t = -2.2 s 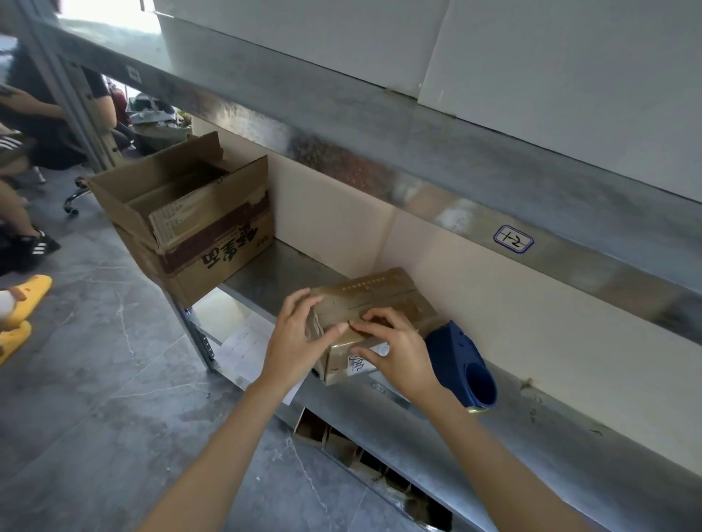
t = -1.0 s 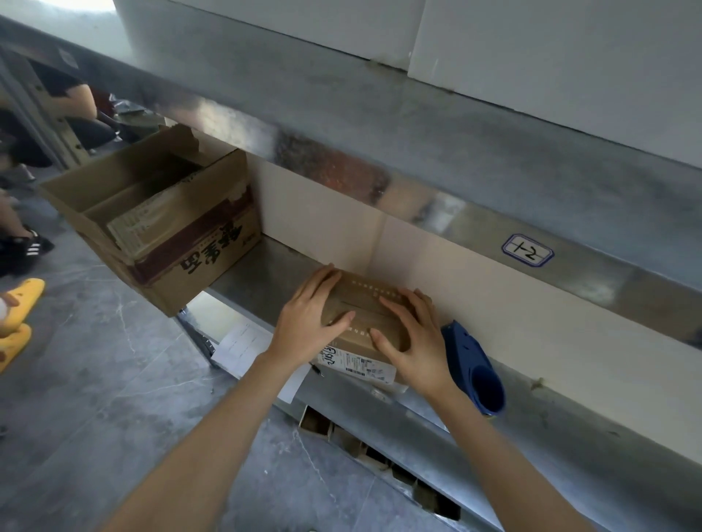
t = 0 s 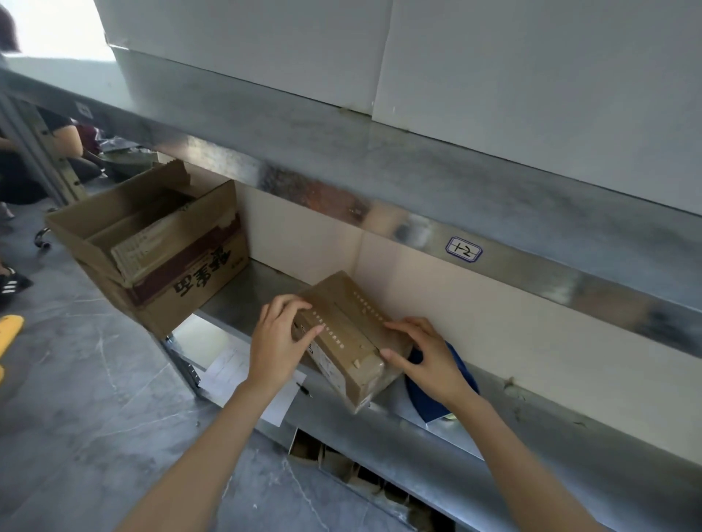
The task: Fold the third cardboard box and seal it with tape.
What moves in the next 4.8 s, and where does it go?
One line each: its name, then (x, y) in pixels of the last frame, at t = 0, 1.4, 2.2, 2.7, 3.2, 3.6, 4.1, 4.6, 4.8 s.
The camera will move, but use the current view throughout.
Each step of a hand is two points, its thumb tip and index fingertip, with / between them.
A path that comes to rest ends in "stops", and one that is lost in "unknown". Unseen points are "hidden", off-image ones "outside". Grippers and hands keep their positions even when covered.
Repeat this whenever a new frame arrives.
small brown cardboard box with white label: (351, 338) (361, 348) (359, 358) (346, 372) (346, 372) (346, 372) (346, 372) (353, 385) (352, 377)
blue tape dispenser: (441, 389) (438, 373) (452, 369) (397, 378) (375, 421) (383, 419) (449, 427) (453, 432) (451, 425)
left hand: (324, 326)/(311, 308) (334, 343)/(309, 308) (327, 327)/(312, 300) (333, 329)/(348, 312) (326, 368)/(351, 356) (325, 364)/(345, 352) (307, 370)/(311, 353) (321, 377)/(337, 356) (322, 377)/(340, 356)
right hand: (383, 350)/(385, 324) (431, 387)/(438, 341) (450, 359)/(443, 327) (387, 377)/(379, 330) (367, 424)/(350, 371) (379, 420)/(360, 370) (439, 421)/(417, 374) stops

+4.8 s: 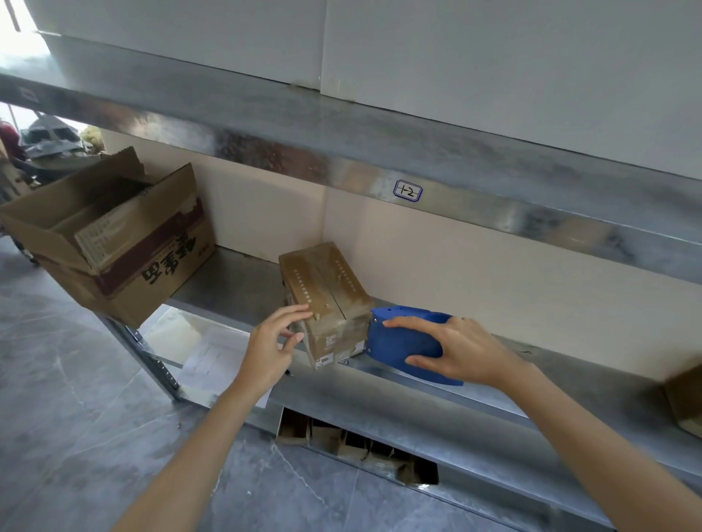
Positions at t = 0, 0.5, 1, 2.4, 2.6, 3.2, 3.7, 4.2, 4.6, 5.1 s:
small brown cardboard box with white label: (326, 304) (322, 298) (322, 288) (322, 283) (322, 287) (312, 288) (319, 293) (329, 290) (332, 288) (325, 286)
blue tape dispenser: (414, 342) (411, 341) (414, 331) (414, 326) (401, 326) (387, 328) (391, 335) (429, 325) (420, 324) (396, 313)
left hand: (301, 336)/(315, 314) (313, 341)/(314, 318) (312, 326)/(316, 320) (337, 340)/(318, 309) (317, 344)/(309, 307) (309, 340)/(298, 303) stops
right hand: (408, 352)/(386, 315) (406, 350)/(387, 313) (409, 341)/(391, 304) (405, 344)/(381, 305) (390, 345)/(364, 308) (384, 347)/(353, 313) (394, 347)/(361, 312) (425, 335)/(398, 301) (412, 333)/(387, 296) (380, 330)/(367, 292)

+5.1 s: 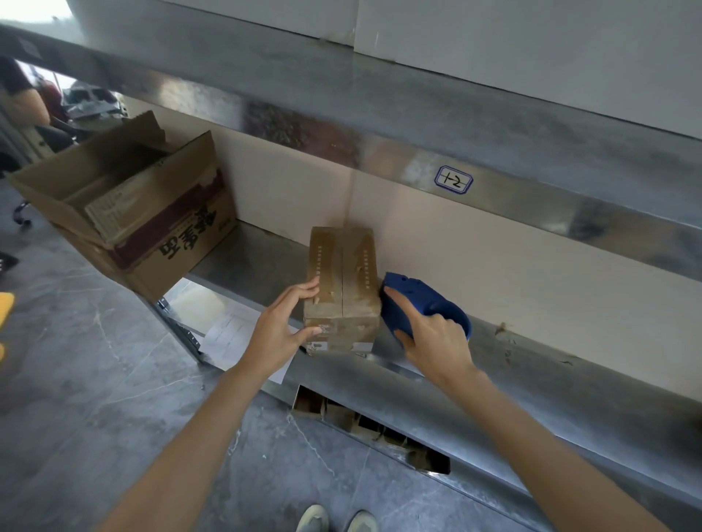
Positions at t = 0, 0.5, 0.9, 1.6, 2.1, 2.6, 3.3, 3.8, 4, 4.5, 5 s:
small brown cardboard box with white label: (342, 290) (341, 287) (341, 288) (342, 286) (342, 285) (341, 287) (342, 287) (341, 286) (342, 286) (340, 286) (327, 288)
blue tape dispenser: (422, 313) (426, 320) (425, 323) (437, 319) stops
left hand: (324, 333)/(320, 293) (324, 330)/(318, 290) (328, 333)/(319, 290) (334, 324)/(320, 292) (324, 312)/(320, 295) (312, 303)/(320, 291) (300, 310)/(319, 290) (310, 303)/(319, 286) (313, 304)/(319, 285) (331, 319)/(321, 287) (286, 299)/(278, 281)
right hand: (402, 329)/(392, 286) (415, 329)/(419, 288) (412, 303)/(417, 268) (350, 320)/(354, 281) (354, 304)/(354, 281) (365, 300)/(359, 281) (383, 309)/(362, 278) (379, 301)/(361, 283) (370, 299)/(360, 281) (353, 309)/(353, 284) (326, 324)/(320, 292)

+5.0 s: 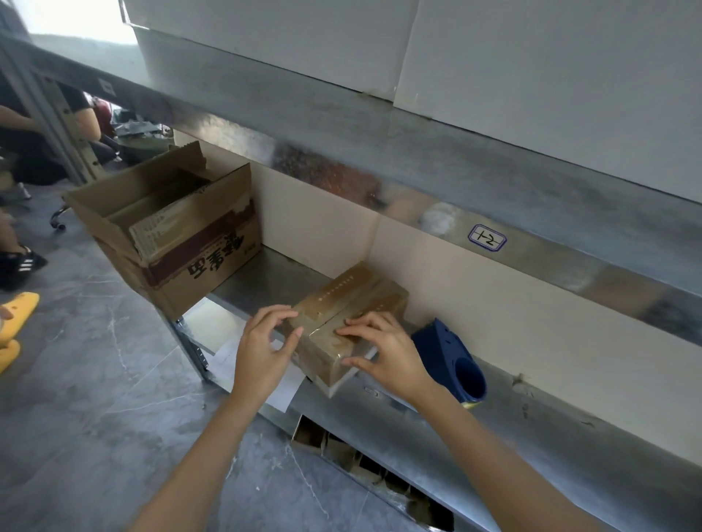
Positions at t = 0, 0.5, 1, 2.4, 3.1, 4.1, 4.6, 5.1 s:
small brown cardboard box with white label: (347, 324) (347, 325) (356, 321) (355, 311) (354, 307) (351, 304) (347, 306) (357, 274)
left hand: (305, 331)/(300, 313) (324, 339)/(302, 294) (324, 317)/(313, 284) (349, 304)/(340, 270) (346, 304)/(342, 268) (335, 320)/(332, 265) (323, 314)/(320, 269) (334, 276)/(332, 227)
right hand: (342, 360)/(339, 327) (370, 339)/(378, 293) (382, 332)/(401, 292) (373, 308)/(389, 292) (370, 312)/(391, 294) (368, 310)/(397, 294) (363, 328)/(394, 299) (376, 300)/(417, 273)

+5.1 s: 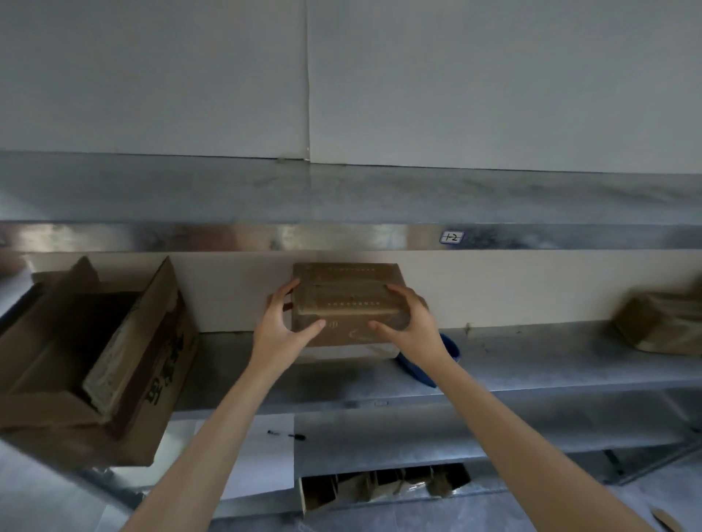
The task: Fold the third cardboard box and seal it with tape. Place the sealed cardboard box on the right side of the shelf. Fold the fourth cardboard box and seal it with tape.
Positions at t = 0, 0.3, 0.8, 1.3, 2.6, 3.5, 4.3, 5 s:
small brown cardboard box with white label: (348, 308) (396, 298) (557, 312) (643, 338) (608, 330) stops
left hand: (325, 320)/(299, 280) (376, 306)/(353, 261) (531, 323)/(513, 272) (620, 336)/(583, 293) (629, 323)/(588, 302) (614, 330)/(567, 301) (392, 364)/(347, 337) (141, 376)/(81, 356)
right hand: (370, 322)/(387, 284) (420, 312)/(444, 274) (612, 341)/(642, 307) outside (678, 337)/(677, 309) (642, 308)/(635, 278) (443, 320)/(442, 282) (231, 308)/(224, 271)

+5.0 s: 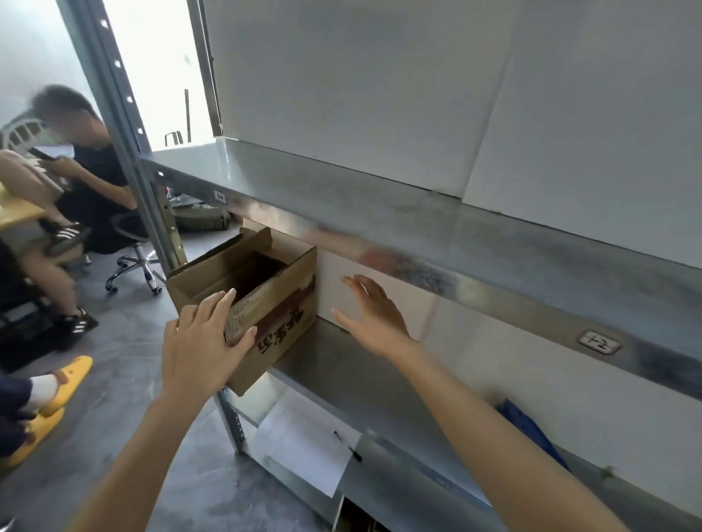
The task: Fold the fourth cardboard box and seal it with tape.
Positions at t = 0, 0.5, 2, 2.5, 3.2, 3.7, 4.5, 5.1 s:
cardboard box with maroon stripe and black characters: (263, 310) (263, 310) (325, 342) (377, 367) (380, 369) (380, 373) (379, 381) (388, 384)
left hand: (253, 326)/(230, 293) (239, 324)/(228, 307) (240, 339)/(234, 328) (294, 339)/(290, 328) (309, 351)/(315, 311) (313, 341)/(314, 307) (319, 340)/(325, 318) (350, 348)/(352, 325)
right hand: (335, 306)/(345, 273) (279, 296)/(292, 265) (356, 351)/(353, 338) (397, 387)/(405, 381) (388, 386)/(415, 363) (409, 382)/(436, 358) (415, 377)/(433, 354) (431, 373)/(421, 348)

